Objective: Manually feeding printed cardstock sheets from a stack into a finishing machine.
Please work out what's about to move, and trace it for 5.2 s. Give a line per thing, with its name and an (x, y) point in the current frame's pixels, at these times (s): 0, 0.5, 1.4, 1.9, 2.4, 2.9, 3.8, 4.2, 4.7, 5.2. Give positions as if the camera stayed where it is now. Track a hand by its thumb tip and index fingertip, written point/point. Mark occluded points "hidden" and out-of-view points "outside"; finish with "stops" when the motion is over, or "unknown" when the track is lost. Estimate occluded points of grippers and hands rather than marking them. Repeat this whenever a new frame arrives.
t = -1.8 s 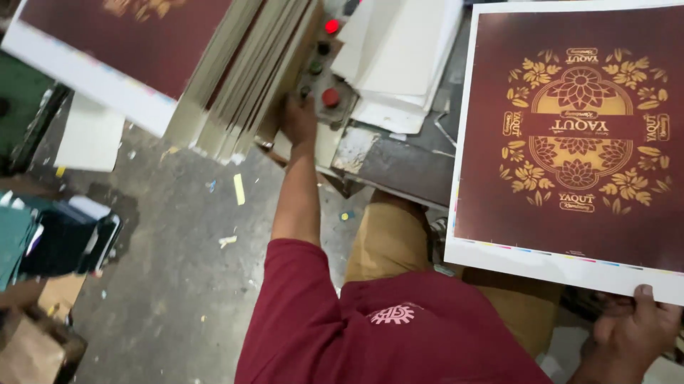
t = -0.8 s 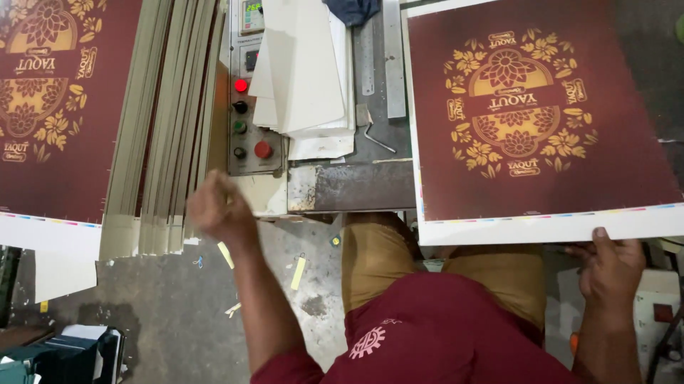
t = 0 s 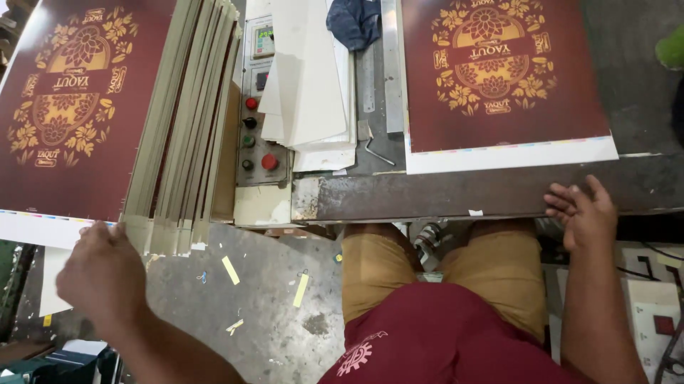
maroon and gold printed sheet: (69, 94) (162, 114) (456, 107) (521, 120) (509, 88) (523, 40) (523, 40) (523, 40) hidden hidden
maroon and gold printed sheet: hidden (55, 112) (55, 112) (55, 112) (88, 109) (148, 136) (413, 109) (505, 113) (518, 117) (498, 77)
maroon and gold printed sheet: hidden hidden hidden hidden hidden (69, 93) (69, 93) (69, 93) (78, 99) (113, 123)
left hand: (116, 232)/(108, 246) (270, 186)/(272, 179) (149, 210)/(136, 208) (118, 259)/(99, 271) (87, 254)/(83, 272) (224, 212)/(227, 213) (238, 178)/(234, 176) (132, 227)/(74, 235) (84, 243)/(82, 247) (177, 205)/(180, 235)
right hand: (576, 189)/(589, 177) (462, 196)/(458, 182) (528, 212)/(525, 202) (593, 238)/(591, 231) (566, 187)/(563, 183) (523, 198)/(520, 184) (511, 212)/(507, 204) (585, 227)/(586, 216) (591, 234)/(592, 224) (570, 189)/(571, 178)

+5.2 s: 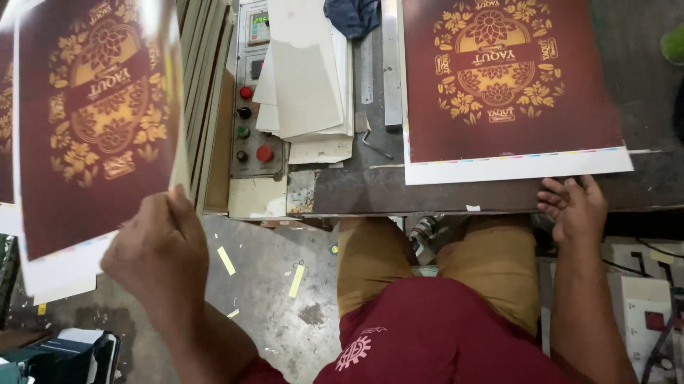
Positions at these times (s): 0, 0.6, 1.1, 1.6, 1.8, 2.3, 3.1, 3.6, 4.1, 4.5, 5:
maroon and gold printed sheet: (500, 66) (512, 17) (512, 17) (512, 17) hidden hidden hidden hidden hidden hidden hidden
maroon and gold printed sheet: (105, 107) (264, 98) (377, 86) (492, 100) (516, 107) (514, 95) (496, 40) outside outside outside hidden
maroon and gold printed sheet: (6, 123) (6, 123) (6, 123) (6, 123) (6, 123) (78, 81) (37, 117) (237, 106) (400, 78) (512, 103) (527, 109)
maroon and gold printed sheet: hidden hidden hidden hidden hidden hidden hidden (31, 89) (31, 89) (31, 89) (77, 82)
left hand: (173, 194)/(176, 224) (422, 172)/(410, 179) (422, 185)/(406, 164) (122, 210)/(80, 211) (132, 219)/(80, 227) (85, 236)/(89, 244) (126, 188)/(131, 208) (396, 182)/(392, 176) (321, 170)/(315, 144) (148, 210)/(84, 211) (93, 243)/(89, 240)
right hand: (569, 182)/(571, 171) (408, 227)/(407, 190) (474, 197)/(468, 192) (569, 211)/(568, 203) (593, 223)/(593, 216) (579, 206)/(581, 195) (557, 131)/(554, 129) (416, 215)/(412, 187) (492, 194)/(490, 186) (582, 218)/(584, 208) (594, 220)/(598, 209)

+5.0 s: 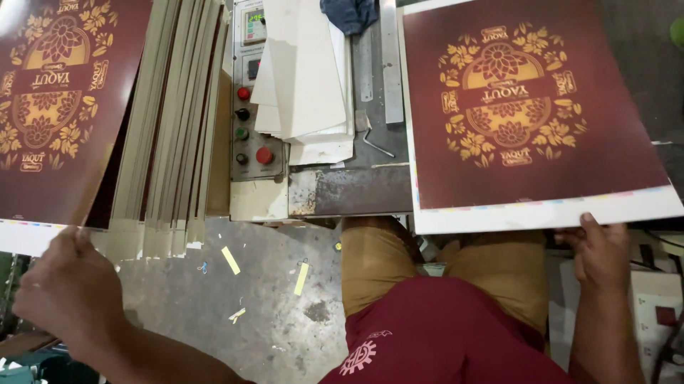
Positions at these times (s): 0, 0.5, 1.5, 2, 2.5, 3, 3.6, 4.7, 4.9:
maroon and gold printed sheet: (515, 105) (501, 54) outside outside hidden hidden hidden hidden hidden
maroon and gold printed sheet: (53, 91) (48, 97) (238, 85) (434, 74) (517, 96) (499, 70) (485, 18) stops
maroon and gold printed sheet: hidden hidden (42, 86) (42, 86) (53, 87) (72, 89) (174, 96) (497, 105) (529, 108)
left hand: (82, 251)/(79, 249) (78, 236)/(70, 241) (395, 171)/(388, 176) (278, 176)/(267, 157) (134, 240)/(92, 236) (117, 245)/(121, 230) (301, 196)/(293, 184) (129, 219)/(70, 232) (122, 231)/(90, 237)
right hand: (585, 213)/(589, 203) (564, 161)/(573, 150) (383, 235)/(376, 212) (510, 184)/(506, 174) (594, 214)/(594, 201) (568, 174)/(568, 164) (465, 176)/(461, 161) (604, 213)/(619, 193) (627, 226)/(642, 208)

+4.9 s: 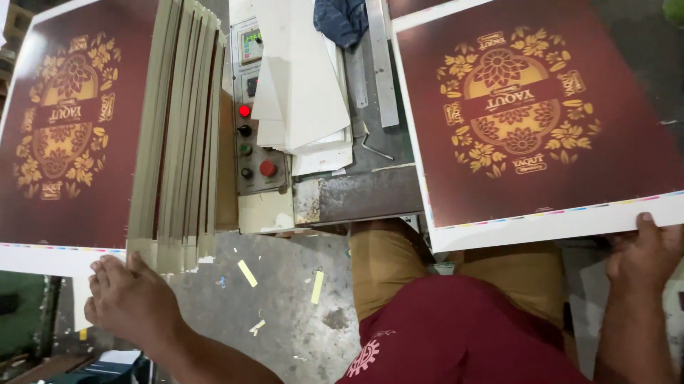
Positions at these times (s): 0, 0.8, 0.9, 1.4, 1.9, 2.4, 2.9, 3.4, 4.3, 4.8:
maroon and gold printed sheet: (518, 109) (521, 70) (519, 64) outside outside outside hidden hidden hidden hidden
maroon and gold printed sheet: (66, 119) (103, 119) (104, 120) (148, 127) (306, 123) (477, 92) (526, 103) (498, 66) (482, 12) (482, 12)
maroon and gold printed sheet: hidden hidden hidden (71, 116) (71, 116) (71, 116) (71, 116) (68, 123) (287, 118) (434, 97)
left hand: (134, 258)/(104, 266) (100, 263)/(94, 268) (103, 255)/(97, 261) (207, 214)/(215, 215) (458, 205)/(444, 189) (162, 233)/(135, 236) (141, 260)/(132, 259) (127, 254)/(133, 269) (435, 191)/(424, 197) (172, 209)/(172, 202)
right hand: (638, 218)/(653, 199) (608, 159)/(615, 144) (607, 164)/(620, 147) (505, 183)/(502, 169) (420, 217)/(421, 208) (573, 184)/(572, 183) (613, 210)/(624, 195) (568, 157)/(572, 145) (409, 218)/(409, 210) (539, 183)/(540, 174)

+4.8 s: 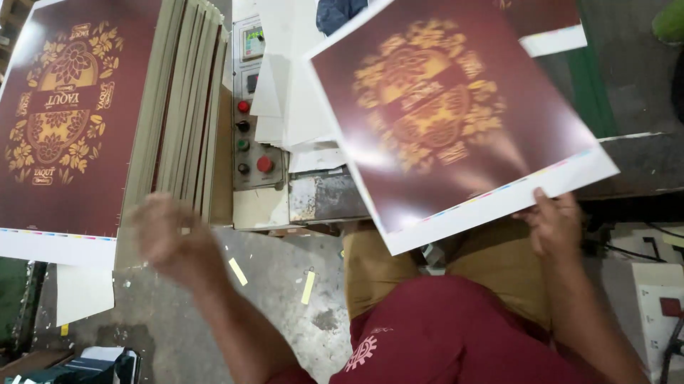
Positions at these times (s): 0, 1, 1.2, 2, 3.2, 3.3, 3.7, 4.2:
maroon and gold printed sheet: (436, 101) (503, 108) (501, 88) (426, 8) (426, 8) (426, 8) hidden hidden
maroon and gold printed sheet: (64, 109) (69, 116) (72, 118) (122, 140) (515, 104) (519, 109) (494, 109) (481, 61)
maroon and gold printed sheet: hidden hidden hidden (63, 119) (63, 119) (63, 119) (76, 130) (100, 140)
left hand: (172, 202)/(173, 195) (71, 264)/(67, 276) (75, 256)/(71, 267) (247, 211)/(250, 211) (158, 237)/(110, 248) (149, 245)/(118, 251) (147, 269)/(129, 268) (172, 239)/(168, 261)
right hand: (538, 189)/(539, 180) (582, 212)/(589, 201) (571, 185)/(574, 174) (471, 200)/(464, 187) (617, 213)/(629, 195) (620, 220)/(632, 202) (582, 207)/(586, 196) (568, 160)/(580, 149)

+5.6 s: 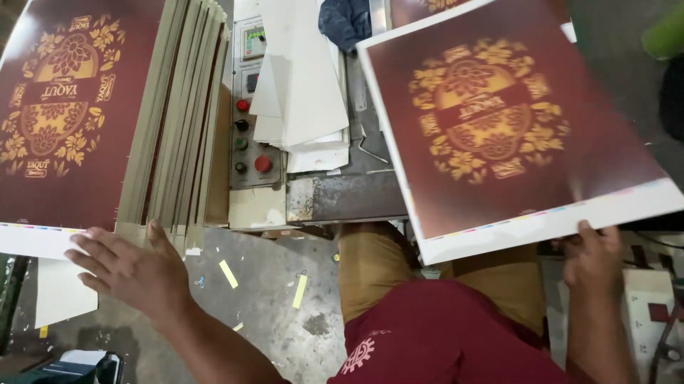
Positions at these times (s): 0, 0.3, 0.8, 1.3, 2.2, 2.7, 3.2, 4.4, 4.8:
maroon and gold printed sheet: (494, 115) (529, 126) (504, 116) (495, 63) hidden hidden hidden hidden hidden
maroon and gold printed sheet: (59, 101) (59, 101) (73, 105) (76, 104) (422, 90) (550, 178) (516, 113) (477, 32) (469, 7)
maroon and gold printed sheet: hidden hidden hidden hidden (279, 48) (279, 48) (279, 48) (4, 124) (25, 139)
left hand: (147, 222)/(85, 232) (113, 239)/(108, 240) (116, 222)/(121, 241) (131, 220)/(126, 225) (537, 219)/(544, 193) (408, 80)/(406, 63) (255, 130)/(243, 129) (182, 236)/(128, 232) (143, 233)/(136, 227)
right hand: (580, 221)/(584, 209) (605, 241)/(607, 232) (566, 227)/(568, 220) (556, 169)/(561, 158) (342, 230)/(339, 209) (492, 219)/(490, 202) (582, 222)/(586, 206) (554, 111)/(550, 111) (526, 158)/(531, 146)

